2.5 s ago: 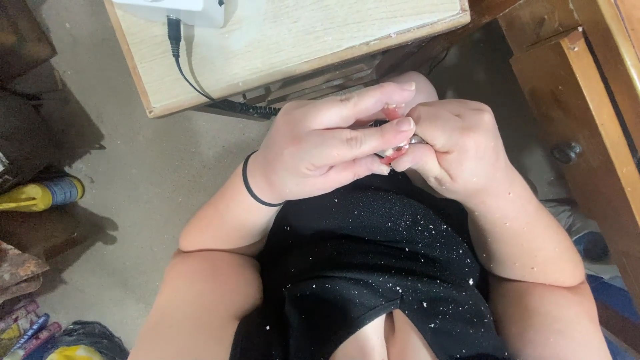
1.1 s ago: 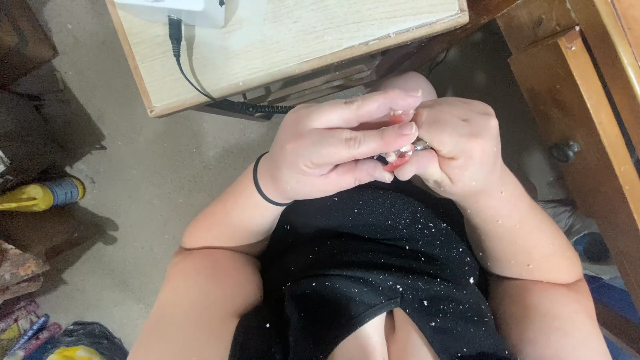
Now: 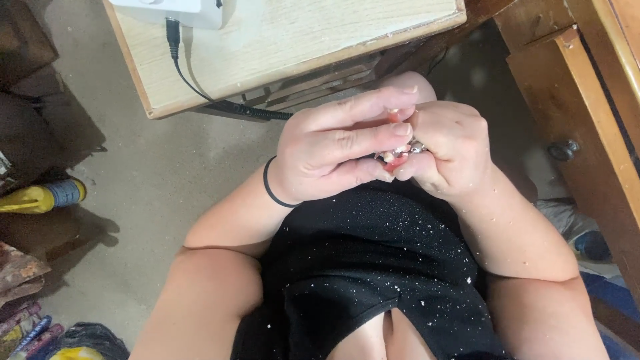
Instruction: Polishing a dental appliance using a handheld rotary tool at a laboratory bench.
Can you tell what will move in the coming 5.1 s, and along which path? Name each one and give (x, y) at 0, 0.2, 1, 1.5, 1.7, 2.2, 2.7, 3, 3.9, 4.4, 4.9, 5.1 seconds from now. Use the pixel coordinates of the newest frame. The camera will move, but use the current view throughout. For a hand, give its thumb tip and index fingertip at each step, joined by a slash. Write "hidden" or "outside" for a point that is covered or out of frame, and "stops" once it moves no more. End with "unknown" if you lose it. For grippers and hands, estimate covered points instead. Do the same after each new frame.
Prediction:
pink partial denture: (396, 146) (394, 143) (391, 129) (390, 124) (393, 125) (394, 124) (387, 123) (389, 130) (395, 141) stops
gray rotary handpiece: (419, 146) (424, 143) (462, 106) (459, 127) (460, 127) (456, 127) (449, 134) (452, 138) (415, 148) (411, 151) (414, 149) (417, 146)
thin metal bur: hidden hidden (490, 75) hidden hidden hidden (469, 126) (479, 128) hidden hidden hidden hidden
left hand: (390, 168)/(403, 133) (392, 162)/(401, 126) (399, 134)/(393, 116) (393, 128)/(401, 108) (395, 128)/(398, 104) (395, 130)/(399, 103) (392, 129)/(393, 116) (392, 139)/(394, 127) (400, 160)/(399, 140) stops
right hand: (399, 167)/(400, 156) (396, 161)/(401, 147) (426, 95)/(420, 119) (397, 132)/(408, 120) (395, 132)/(412, 125) (398, 132)/(415, 121) (393, 142)/(399, 130) (394, 156)/(402, 142) (392, 154)/(407, 154) (404, 174)/(393, 154) (405, 173)/(399, 156) (398, 172)/(413, 151)

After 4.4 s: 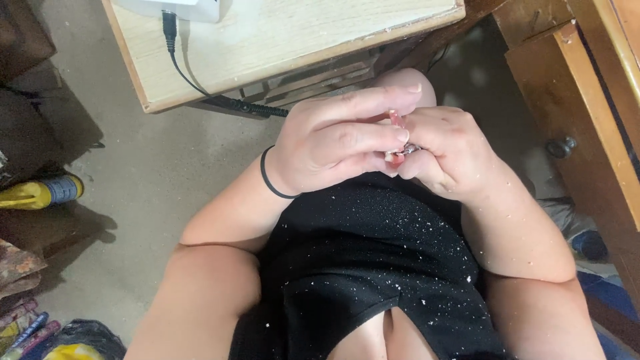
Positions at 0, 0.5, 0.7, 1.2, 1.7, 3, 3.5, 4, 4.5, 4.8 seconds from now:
pink partial denture: (396, 140) (396, 140) (395, 138) (398, 141) (283, 35) (277, 25) stops
gray rotary handpiece: (413, 148) (416, 146) (419, 143) (429, 142) (461, 97) (355, 55) (376, 93) (396, 92) (413, 82) (431, 85)
thin metal bur: hidden hidden hidden (409, 147) (468, 62) (292, 10) (343, 30) hidden hidden hidden
left hand: (400, 161)/(403, 135) (400, 159)/(402, 133) (400, 162)/(400, 134) (396, 160)/(397, 148) (280, 44)/(287, 27) (388, 34)/(418, 33) (364, 36)/(399, 43) outside outside outside
right hand: (406, 171)/(394, 150) (407, 170)/(400, 152) (400, 169)/(415, 148) (398, 162)/(422, 144) (439, 98)/(425, 93) (368, 88)/(386, 67) (358, 138)/(370, 135) (376, 128)/(404, 123) (396, 114)/(418, 121) (407, 105)/(412, 71)

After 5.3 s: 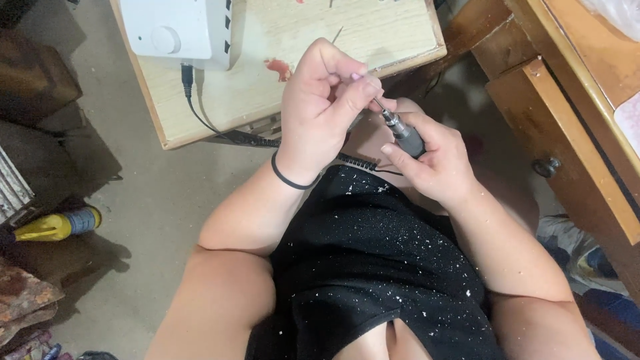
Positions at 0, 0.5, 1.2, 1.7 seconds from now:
gray rotary handpiece: (405, 135) (413, 132) (455, 110) (443, 121)
pink-tipped grinding bit: (358, 78) (379, 98) (473, 43) (455, 54)
left hand: (375, 81)/(359, 76) (394, 99)/(382, 97) (435, 125)/(462, 92) unknown
right hand: (383, 146)/(387, 117) (402, 144)/(418, 133) (488, 100)/(438, 110) (466, 106)/(421, 121)

